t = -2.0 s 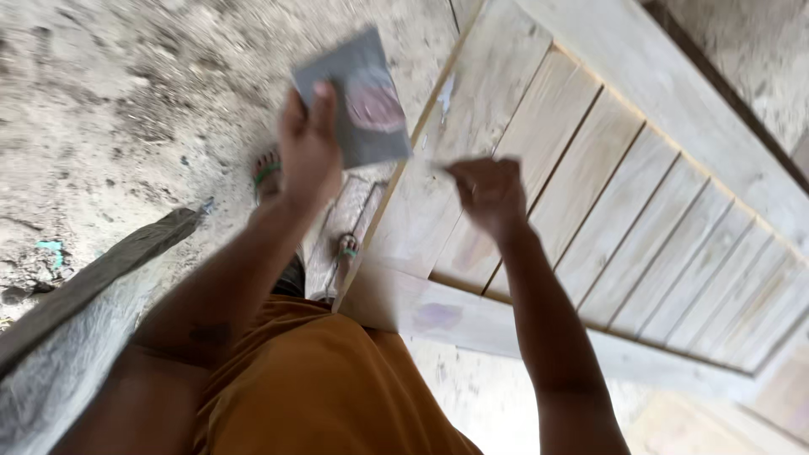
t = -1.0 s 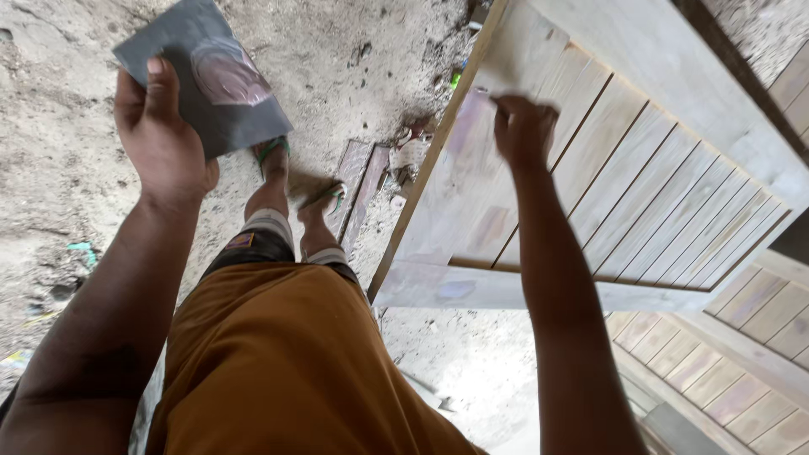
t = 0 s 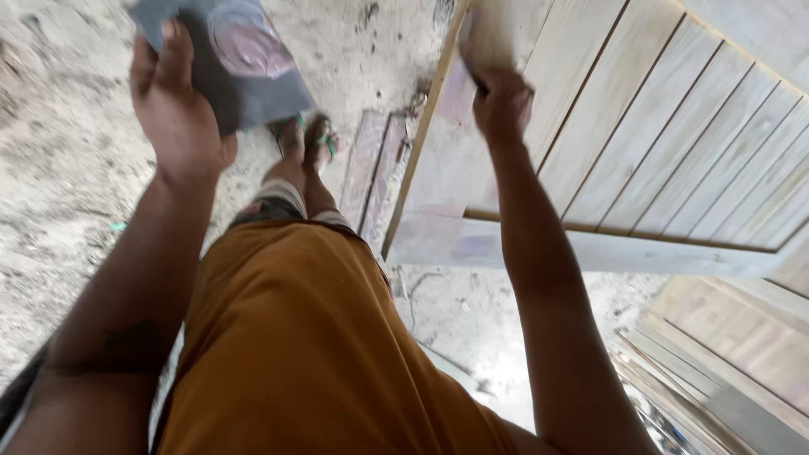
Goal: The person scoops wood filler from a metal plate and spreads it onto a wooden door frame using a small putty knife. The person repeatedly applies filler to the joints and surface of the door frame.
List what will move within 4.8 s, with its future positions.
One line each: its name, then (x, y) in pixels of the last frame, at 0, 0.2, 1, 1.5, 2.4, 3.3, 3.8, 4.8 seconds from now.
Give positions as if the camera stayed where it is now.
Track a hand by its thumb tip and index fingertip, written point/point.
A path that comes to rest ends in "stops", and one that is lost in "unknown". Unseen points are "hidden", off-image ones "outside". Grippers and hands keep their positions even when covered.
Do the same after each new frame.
grey metal plate with pink filler: (227, 59) (238, 81) (251, 64) outside outside outside outside (572, 81)
small flat metal putty knife: (475, 73) (466, 132) (491, 7) (453, 169) (397, 62) (401, 76) (444, 60) (642, 147)
left hand: (178, 35)/(196, 20) (184, 55)/(205, 39) (190, 45)/(215, 39) outside outside outside outside outside/(612, 16)
right hand: (486, 95)/(478, 82) (466, 145)/(457, 135) (502, 29)/(491, 11) (449, 177)/(446, 164) (374, 75)/(381, 78) (387, 82)/(390, 84) (426, 71)/(427, 74) (696, 124)/(680, 81)

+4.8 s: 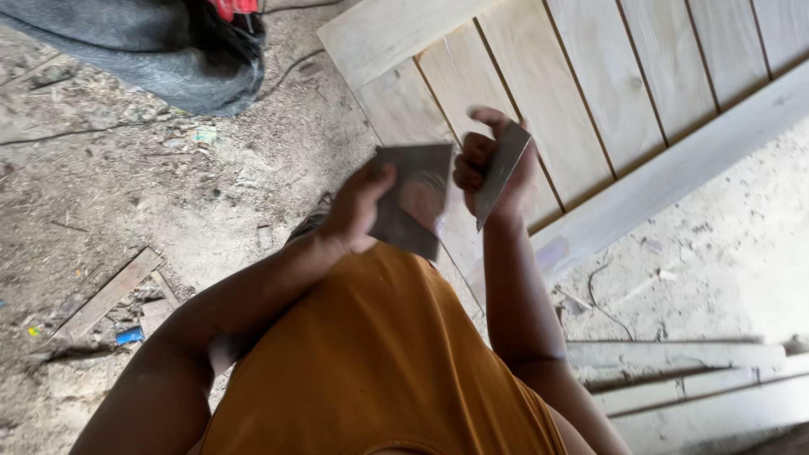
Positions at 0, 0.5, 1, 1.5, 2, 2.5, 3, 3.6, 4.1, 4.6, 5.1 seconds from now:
grey metal plate with pink filler: (412, 197) (388, 108) outside outside outside outside outside outside outside outside outside
small flat metal putty knife: (502, 171) (480, 141) (381, 68) (403, 55) (360, 90) (414, 65) (385, 76) (397, 79) (356, 95) (391, 49) (335, 109)
left hand: (381, 155)/(405, 147) (364, 81)/(376, 89) outside outside outside outside outside outside outside outside outside
right hand: (522, 127)/(481, 123) (481, 139)/(477, 129) (383, 72)/(378, 62) (405, 53)/(409, 53) (351, 95)/(355, 82) (420, 72)/(416, 62) (381, 86)/(385, 72) (399, 79)/(394, 76) (358, 106)/(356, 89) (399, 54)/(388, 52) (348, 107)/(338, 98)

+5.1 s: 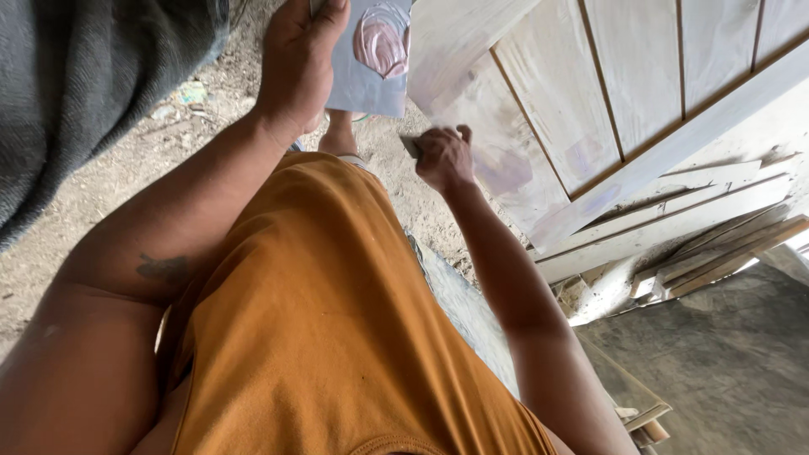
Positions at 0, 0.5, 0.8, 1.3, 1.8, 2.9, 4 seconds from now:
grey metal plate with pink filler: (367, 53) (503, 52) (525, 65) (461, 34) (425, 63) (446, 74) (487, 105)
small flat metal putty knife: (413, 145) (517, 133) (578, 159) (502, 164) (518, 149) (521, 136) (533, 198)
left hand: outside/(339, 33) (475, 25)/(478, 27) (526, 22)/(503, 52) outside (419, 31)/(417, 23) (446, 45)/(449, 27) (496, 81)/(498, 58)
right hand: (427, 140)/(414, 130) (508, 152)/(524, 124) (564, 164)/(565, 155) (506, 171)/(500, 156) (505, 153)/(514, 138) (514, 142)/(505, 139) (534, 195)/(529, 187)

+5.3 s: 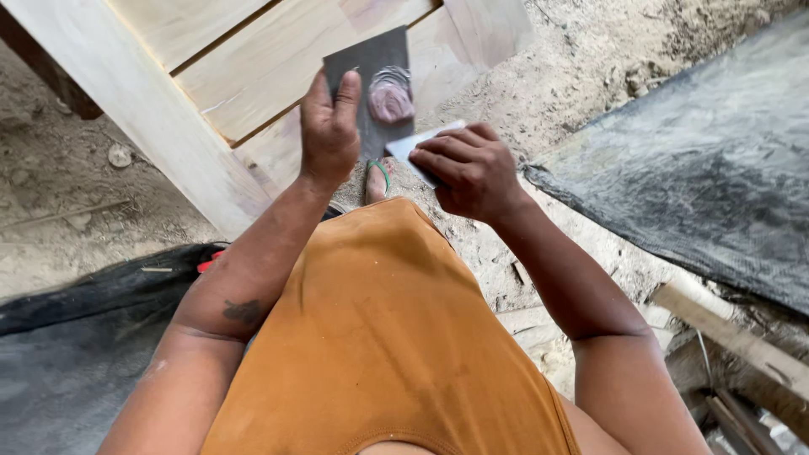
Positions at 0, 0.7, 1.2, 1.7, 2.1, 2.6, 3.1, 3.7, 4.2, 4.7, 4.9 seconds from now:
grey metal plate with pink filler: (373, 94) (194, 188) (177, 190) (183, 203) (170, 195) (202, 150) (295, 105) (256, 135) (255, 150) (255, 163) (265, 163)
small flat metal putty knife: (423, 150) (423, 86) (445, 80) (372, 111) (270, 202) (293, 197) (375, 191) (480, 76) (493, 66) (466, 81) (456, 86)
left hand: (349, 76)/(361, 80) (153, 183)/(162, 166) (133, 192)/(145, 172) (139, 204)/(152, 188) (122, 194)/(136, 172) (159, 155)/(181, 156) (258, 87)/(277, 78) (220, 132)/(226, 114) (222, 152)/(225, 133) (220, 169)/(223, 149) (228, 165)/(230, 145)
right hand: (427, 163)/(416, 157) (432, 93)/(426, 96) (450, 87)/(437, 78) (378, 124)/(380, 122) (279, 203)/(273, 192) (312, 212)/(285, 195) (380, 182)/(370, 186) (483, 88)/(479, 78) (497, 74)/(492, 69) (506, 42)/(500, 49) (471, 86)/(467, 100)

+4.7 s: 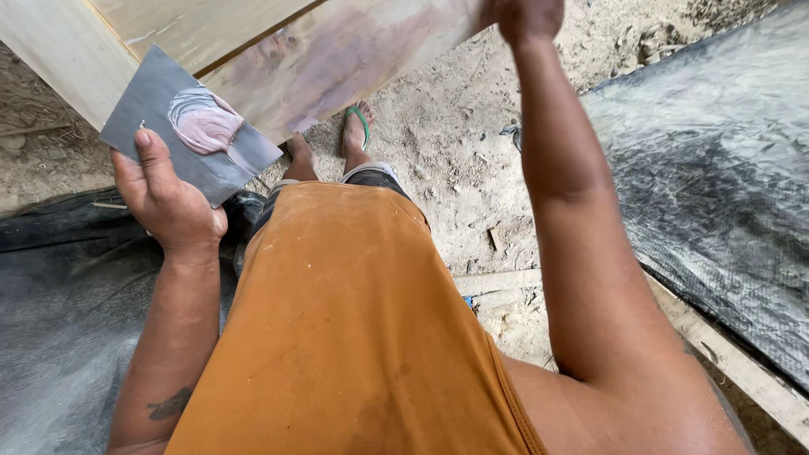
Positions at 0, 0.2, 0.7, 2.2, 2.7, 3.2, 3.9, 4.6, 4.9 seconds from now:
grey metal plate with pink filler: (188, 128) (201, 129) (179, 133) (158, 136) (86, 148) (115, 118) (141, 252) (37, 266) outside
small flat metal putty knife: (462, 31) (450, 37) (502, 5) (470, 26) outside (289, 71) (151, 180) (299, 189) (74, 241)
left hand: (139, 136)/(145, 107) (149, 132)/(154, 103) (128, 138)/(131, 106) (110, 151)/(108, 120) (30, 177)/(21, 138) (56, 146)/(65, 110) (70, 238)/(103, 184) outside/(10, 216) outside
right hand: outside (467, 39)/(460, 55) (509, 5)/(505, 7) (468, 44)/(459, 36) outside (315, 108)/(301, 52) (74, 90)/outside (293, 205)/(281, 190) (91, 236)/(48, 239)

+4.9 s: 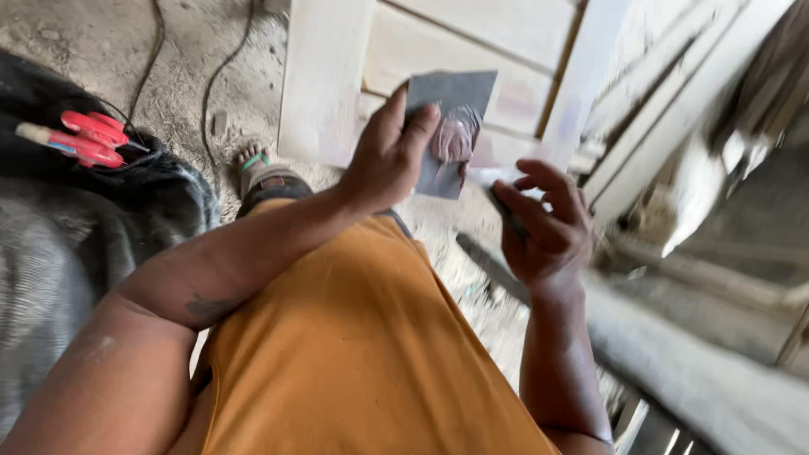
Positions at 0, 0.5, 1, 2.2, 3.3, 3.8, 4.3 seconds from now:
grey metal plate with pink filler: (447, 131) (370, 117) (318, 214) (432, 190) (370, 146) (368, 228) (368, 241)
small flat metal putty knife: (503, 196) (458, 137) (387, 69) (506, 77) (441, 96) (418, 81) (380, 44)
left hand: (433, 108)/(447, 94) (334, 125)/(344, 116) (293, 226)/(290, 217) (413, 209)/(412, 191) (333, 167)/(351, 178) (338, 251)/(354, 252) (340, 261)/(357, 264)
right hand: (509, 199)/(506, 188) (461, 130)/(458, 137) (392, 52)/(382, 63) (518, 80)/(515, 67) (453, 84)/(439, 94) (429, 87)/(415, 93) (389, 30)/(384, 35)

